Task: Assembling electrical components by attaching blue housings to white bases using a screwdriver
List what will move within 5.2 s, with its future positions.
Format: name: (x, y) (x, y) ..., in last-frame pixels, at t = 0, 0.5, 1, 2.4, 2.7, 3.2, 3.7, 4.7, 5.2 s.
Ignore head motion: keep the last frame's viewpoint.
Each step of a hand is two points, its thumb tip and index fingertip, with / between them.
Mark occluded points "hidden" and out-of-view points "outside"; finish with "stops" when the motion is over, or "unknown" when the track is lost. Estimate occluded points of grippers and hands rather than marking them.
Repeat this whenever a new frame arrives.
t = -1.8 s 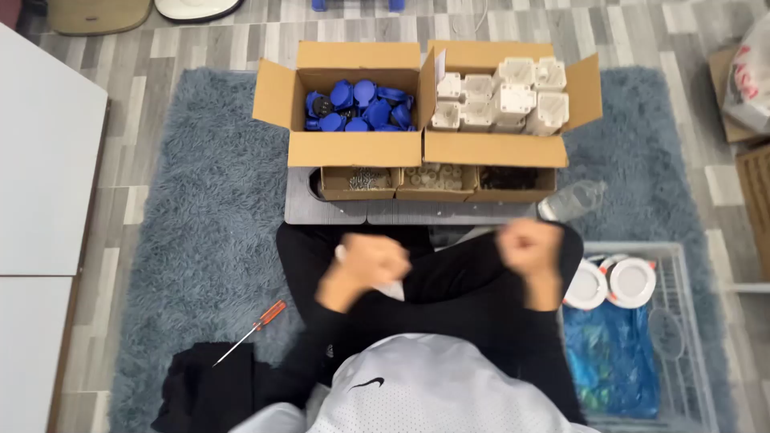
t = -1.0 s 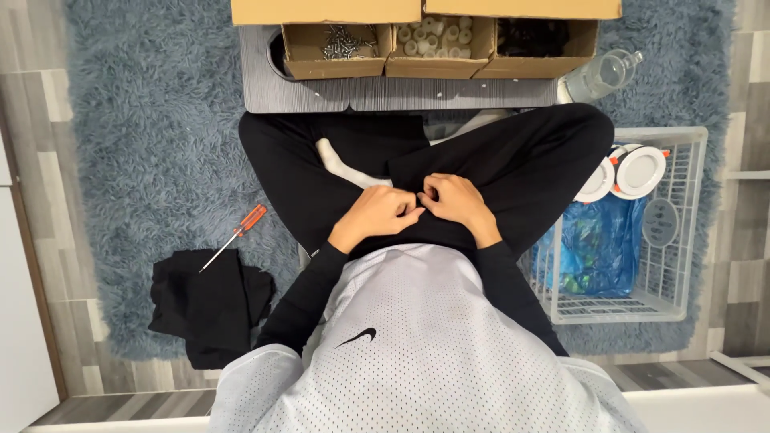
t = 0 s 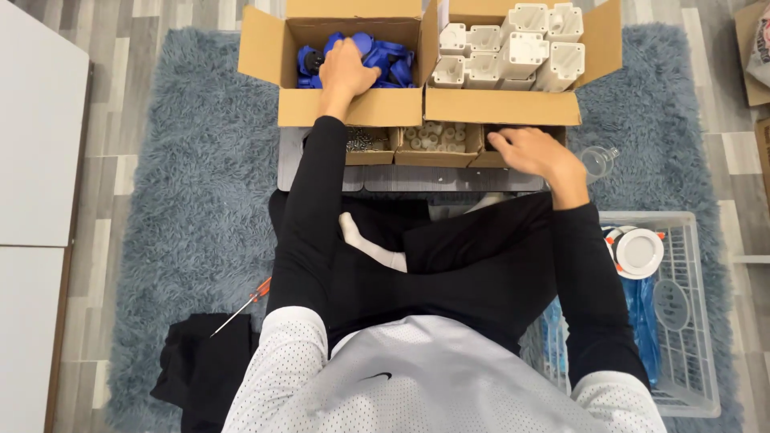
blue socket housing with flip lid: hidden (381, 142) (413, 196) (411, 174) stops
black rubber gasket: hidden hidden hidden hidden (441, 208) (429, 200) (424, 192) (413, 176) (412, 178)
left hand: (378, 69)/(357, 55) (396, 156)/(369, 139) (417, 210)/(404, 195) (428, 206)/(422, 184) (431, 211)/(434, 209) (417, 206)/(420, 201) (411, 197)/(415, 197) (402, 185)/(407, 183) (403, 186)/(405, 186)
right hand: (492, 135)/(495, 144) (487, 135)/(505, 149) (489, 138)/(510, 150) (488, 190)/(488, 187) (451, 211)/(449, 208) (445, 205)/(443, 201) (434, 194)/(432, 193) (424, 185)/(422, 182) (422, 186)/(421, 186)

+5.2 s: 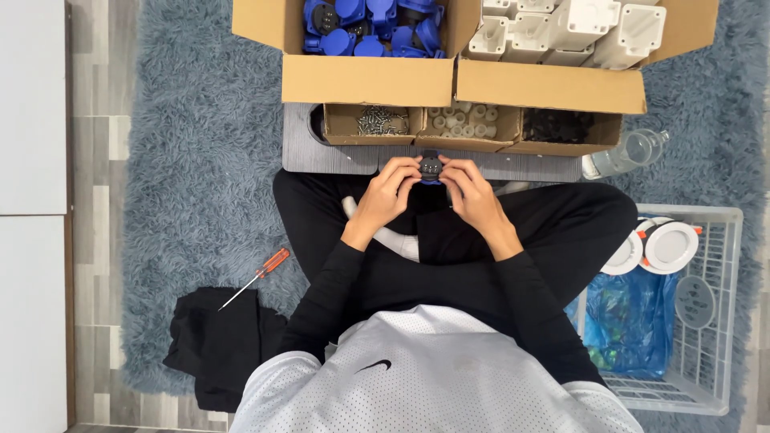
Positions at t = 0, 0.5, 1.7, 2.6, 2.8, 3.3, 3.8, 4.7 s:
blue socket housing with flip lid: (430, 170) (430, 171) (431, 168) (416, 200) (412, 215) (408, 212) (406, 199) (442, 229)
black rubber gasket: (430, 167) (430, 170) (431, 168) (416, 199) (412, 214) (409, 212) (412, 199) hidden
white plastic base: (586, 23) (586, 23) (586, 23) (586, 23) (583, 15) (583, 57) (472, 228) (461, 231)
left hand: (419, 176)/(421, 176) (419, 181)/(419, 181) (438, 185)/(421, 157) (428, 216)/(412, 184) (426, 229)/(414, 194) (421, 228)/(415, 186) (418, 215)/(406, 173) (448, 245)/(442, 211)
right hand: (440, 176)/(439, 176) (443, 181)/(440, 180) (445, 183)/(442, 180) (558, 25)/outside (552, 18)/(599, 1) (557, 78)/(612, 40) (466, 247)/(470, 196) (434, 245)/(448, 209)

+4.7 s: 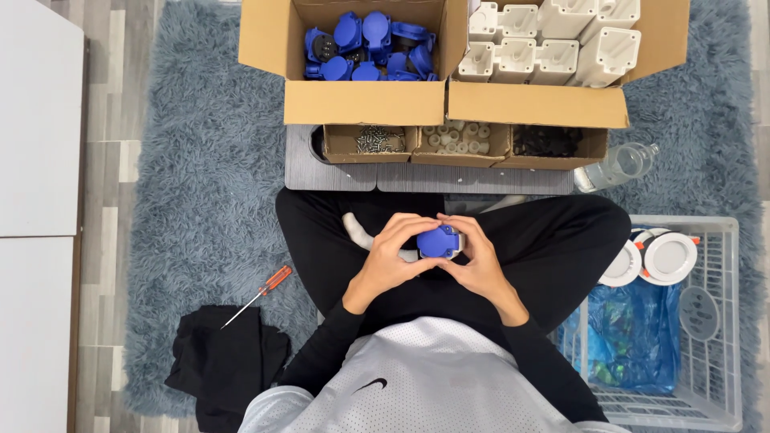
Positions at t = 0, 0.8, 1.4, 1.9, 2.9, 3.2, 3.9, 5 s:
blue socket housing with flip lid: (438, 242) (436, 239) (398, 241) (401, 240) (397, 237) (392, 229) (396, 231) (419, 239)
white plastic base: (455, 243) (452, 239) (410, 231) (413, 234) (410, 232) (406, 224) (408, 226) (423, 227)
small white threaded cap: hidden hidden hidden hidden (458, 125) (463, 175) (427, 233) (441, 231)
left hand: (444, 257)/(437, 224) (444, 260)/(435, 213) (405, 226)/(412, 213) (412, 229)/(412, 215) (407, 223)/(408, 214) (402, 214)/(405, 207) (405, 215)/(407, 208) (443, 247)/(429, 216)
right hand: (432, 258)/(444, 222) (429, 256)/(444, 221) (428, 234)/(430, 192) (434, 138)/(449, 144) (450, 140)/(453, 135) (461, 186)/(461, 185) (423, 240)/(429, 233) (441, 236)/(441, 229)

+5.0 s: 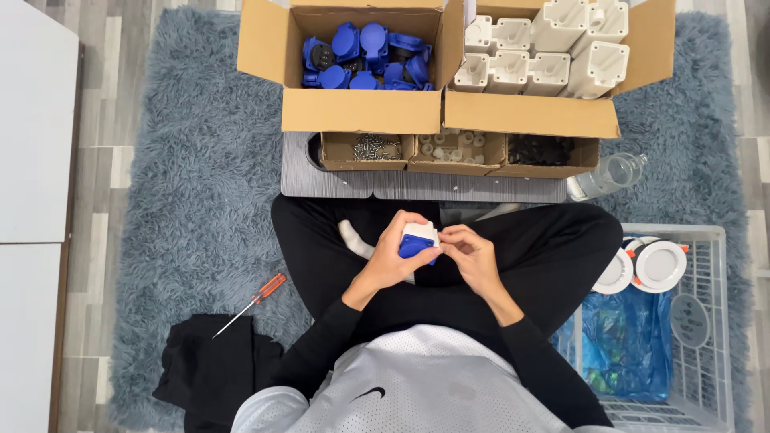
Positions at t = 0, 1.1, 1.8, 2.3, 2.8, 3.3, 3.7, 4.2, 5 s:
blue socket housing with flip lid: (416, 247) (420, 217) (425, 193) (419, 191) stops
white plastic base: (420, 235) (414, 206) (422, 195) stops
orange-handled screwdriver: (254, 302) (254, 302) (255, 304) (253, 243) (431, 250) (462, 209) (423, 156) (411, 153) (475, 175)
left hand: (439, 255)/(426, 223) (427, 220)/(412, 191) (275, 298)/(264, 285) (260, 250)/(252, 237) (400, 257)/(405, 251) (382, 236)/(376, 208) (383, 246)/(381, 228) (384, 248)/(384, 233) (383, 156)/(385, 144)
right hand: (438, 244)/(438, 237) (420, 232)/(426, 200) (419, 211)/(433, 172) (430, 241)/(437, 214) (448, 245)/(453, 239) (495, 210)/(529, 189) (425, 168)/(450, 154) (416, 161)/(434, 148) (503, 181)/(541, 177)

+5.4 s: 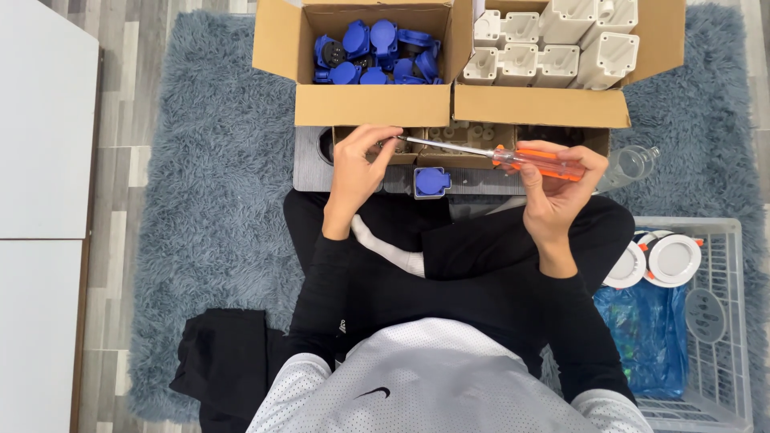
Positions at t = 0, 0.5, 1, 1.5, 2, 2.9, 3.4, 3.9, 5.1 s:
orange-handled screwdriver: (496, 155) (493, 160) (500, 179) (545, 187) (546, 187) (555, 162) (496, 131) (472, 131) (460, 126)
small metal screw: (398, 137) (390, 149) (397, 178) (440, 185) (441, 185) (454, 184) (442, 164) stops
left hand: (397, 140)/(402, 131) (391, 154)/(393, 143) (408, 186)/(404, 168) (416, 242)/(418, 242) (428, 245)/(420, 249) (375, 135)/(371, 131) (442, 198)/(427, 173) (445, 196)/(435, 173) (450, 199)/(441, 175)
right hand: (522, 162)/(559, 158) (533, 163)/(562, 163) (540, 181)/(568, 172) (593, 186)/(612, 177) (593, 185)/(609, 178) (597, 154)/(668, 119) (518, 114)/(552, 82) (478, 127)/(496, 90) (454, 135)/(451, 79)

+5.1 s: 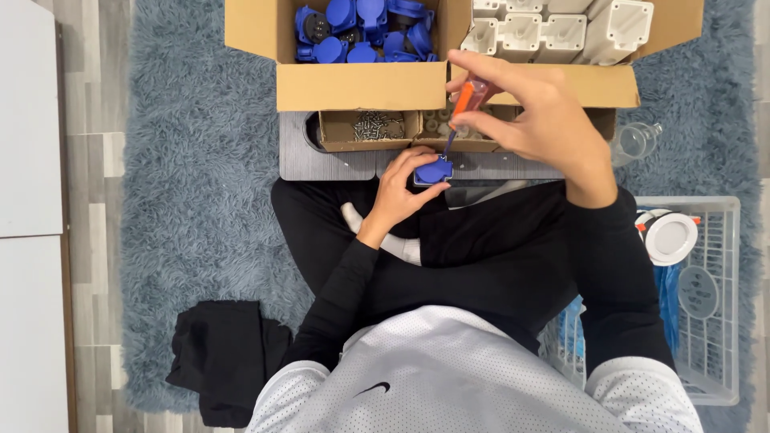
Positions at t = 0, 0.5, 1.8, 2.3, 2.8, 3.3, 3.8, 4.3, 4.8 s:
orange-handled screwdriver: (462, 111) (467, 110) (463, 120) (464, 128) (462, 126) (460, 124) (463, 134) (462, 129) (473, 135)
right hand: (455, 120)/(453, 56) (452, 113)/(451, 64) (439, 116)/(439, 70) (466, 135)/(441, 90) (443, 126)/(440, 79) (447, 130)/(442, 89) (479, 139)/(441, 89) (435, 130)/(448, 85) (459, 133)/(472, 89)

